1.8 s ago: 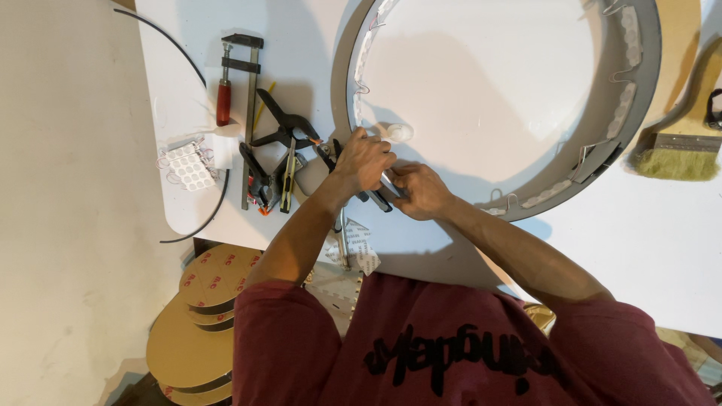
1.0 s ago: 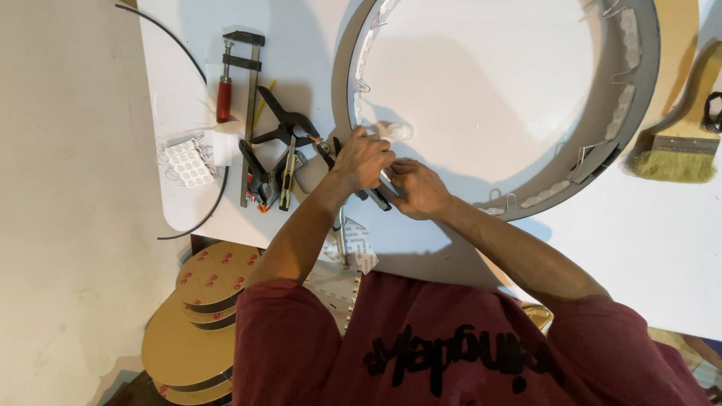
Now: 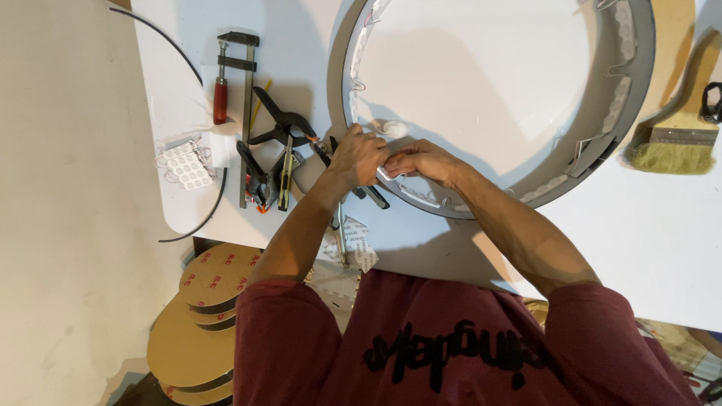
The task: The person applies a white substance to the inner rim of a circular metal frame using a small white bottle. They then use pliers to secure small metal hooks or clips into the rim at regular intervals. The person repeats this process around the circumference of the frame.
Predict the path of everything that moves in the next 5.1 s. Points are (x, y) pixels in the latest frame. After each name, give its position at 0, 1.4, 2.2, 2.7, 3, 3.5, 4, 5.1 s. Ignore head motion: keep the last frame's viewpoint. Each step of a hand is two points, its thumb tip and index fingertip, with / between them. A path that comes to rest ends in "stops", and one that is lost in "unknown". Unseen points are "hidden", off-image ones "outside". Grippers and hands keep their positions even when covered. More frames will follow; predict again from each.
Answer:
small white glue bottle: (394, 130) (394, 130) (394, 130) (394, 130) (394, 130) (391, 82) (444, 164) (438, 178)
circular metal frame: (496, 71) (495, 73) (493, 71) (486, 71) (488, 75) (485, 80) (486, 77) (496, 75)
left hand: (378, 169)/(378, 161) (380, 173)/(377, 162) (375, 165)/(377, 160) (389, 169)/(388, 175) (362, 138)/(362, 138) (374, 165)/(381, 139) (372, 154)/(371, 151) (371, 153)/(368, 154)
right hand: (389, 164)/(384, 162) (392, 176)/(383, 172) (413, 218)/(397, 171) (402, 211)/(399, 193) (365, 182)/(375, 162) (379, 102)/(385, 65) (435, 178)/(432, 155) (427, 189)/(415, 171)

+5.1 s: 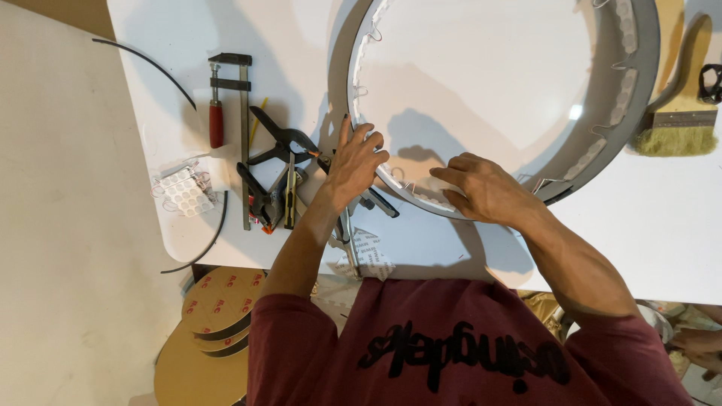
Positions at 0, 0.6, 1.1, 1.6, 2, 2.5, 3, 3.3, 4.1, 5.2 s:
small white glue bottle: (453, 180) (447, 180) (459, 190) (443, 142) (399, 139) stops
left hand: (381, 161)/(378, 163) (380, 164)/(379, 162) (378, 165)/(378, 162) (385, 177)/(387, 172) (386, 172)/(389, 172) (386, 173)/(386, 172) (402, 176)/(391, 175) (385, 177)/(387, 170) (396, 168)/(388, 170) (395, 171)/(387, 172)
right hand: (447, 193)/(433, 176) (442, 188)/(429, 173) (459, 200)/(444, 183) (435, 152)/(438, 120) (406, 155)/(406, 125) (399, 203)/(393, 182) stops

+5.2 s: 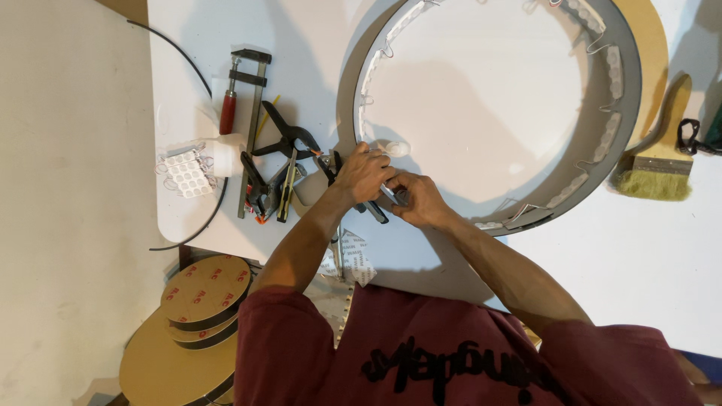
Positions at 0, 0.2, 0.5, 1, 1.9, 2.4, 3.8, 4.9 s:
small white glue bottle: (396, 149) (396, 149) (396, 149) (396, 149) (396, 149) (396, 149) (396, 149) (478, 210)
left hand: (390, 180)/(382, 180) (383, 182)/(382, 179) (384, 181)/(382, 179) (389, 180)/(383, 179) (391, 182)/(383, 178) (385, 183)/(381, 176) (398, 200)/(394, 187) (398, 196)/(387, 192)
right hand: (393, 208)/(390, 188) (392, 206)/(389, 187) (393, 208)/(389, 189) (394, 208)/(390, 188) (394, 209)/(390, 189) (409, 219)/(408, 185) (413, 180)/(424, 158) (478, 217)/(475, 198)

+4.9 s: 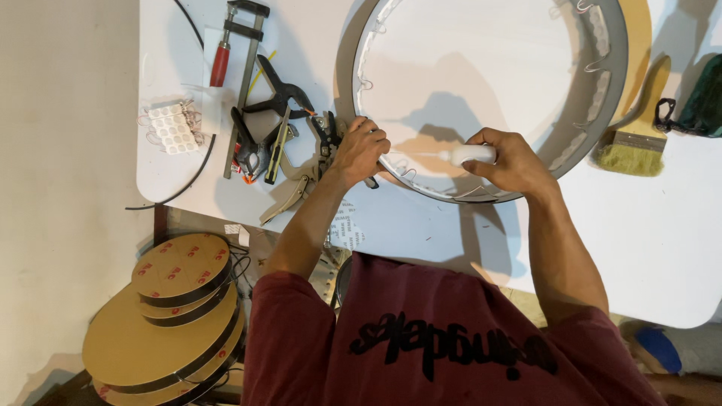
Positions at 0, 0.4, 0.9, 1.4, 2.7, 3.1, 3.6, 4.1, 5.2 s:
small white glue bottle: (474, 155) (453, 159) (449, 158) (453, 159) (448, 159) (447, 156) (455, 164) (476, 143) (422, 136)
left hand: (391, 158)/(381, 152) (395, 150)/(378, 154) (397, 156)/(380, 152) (394, 149)/(382, 150) (400, 143)/(386, 151) (395, 153)/(378, 156) (396, 146)/(380, 153) (385, 157)/(380, 156) (385, 169)/(383, 160)
right hand: (470, 171)/(469, 154) (449, 172)/(450, 157) (443, 171)/(445, 160) (447, 171)/(450, 162) (442, 169)/(446, 160) (442, 165)/(449, 157) (453, 173)/(459, 168) (461, 161)/(470, 139) (399, 189)/(392, 169)

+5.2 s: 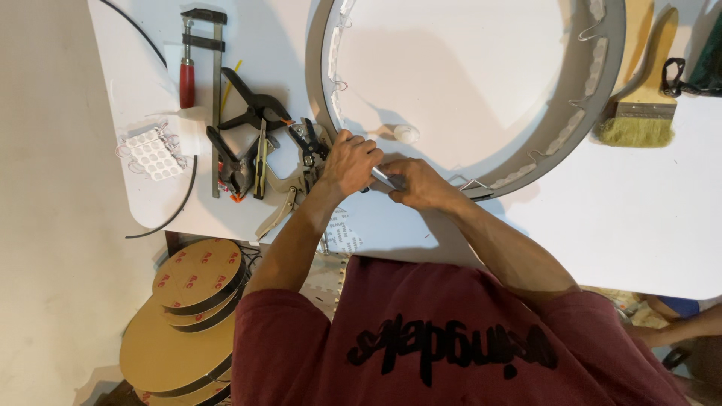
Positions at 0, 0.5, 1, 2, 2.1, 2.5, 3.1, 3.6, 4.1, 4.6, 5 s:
left hand: (374, 171)/(370, 163) (372, 166)/(370, 161) (385, 156)/(375, 161) (387, 147)/(377, 159) (387, 147)/(377, 159) (385, 151)/(375, 159) (388, 148)/(377, 160) (382, 152)/(374, 161) (374, 162)/(372, 162) stops
right hand: (388, 195)/(379, 174) (394, 197)/(381, 180) (398, 193)/(392, 172) (395, 190)/(388, 174) (394, 192)/(387, 175) (392, 194)/(387, 181) (393, 196)/(390, 185) (393, 193)/(392, 186) stops

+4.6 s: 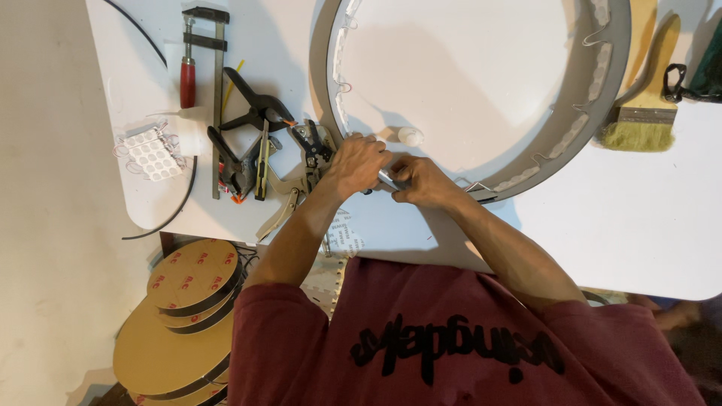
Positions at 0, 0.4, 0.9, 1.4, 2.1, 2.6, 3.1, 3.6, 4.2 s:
circular metal frame: (477, 68) (477, 65) (477, 64) (476, 60) (476, 68) (458, 63) stops
yellow and black utility knife: (263, 165) (263, 165) (263, 165) (263, 165) (263, 165) (263, 165) (263, 165) (257, 151) (242, 184)
left hand: (375, 171)/(374, 167) (377, 171)/(374, 165) (379, 172)/(376, 164) (381, 168)/(377, 163) (392, 195)/(388, 161) (350, 161)/(346, 158) (217, 176)/(220, 175) (215, 179)/(219, 178) (222, 185)/(225, 184)
right hand: (394, 197)/(395, 193) (393, 198)/(397, 195) (394, 198)/(399, 195) (394, 199)/(390, 189) (411, 149)/(413, 137) (331, 154)/(332, 153) (223, 161)/(225, 152) (252, 172)/(251, 160) (233, 192)/(217, 179)

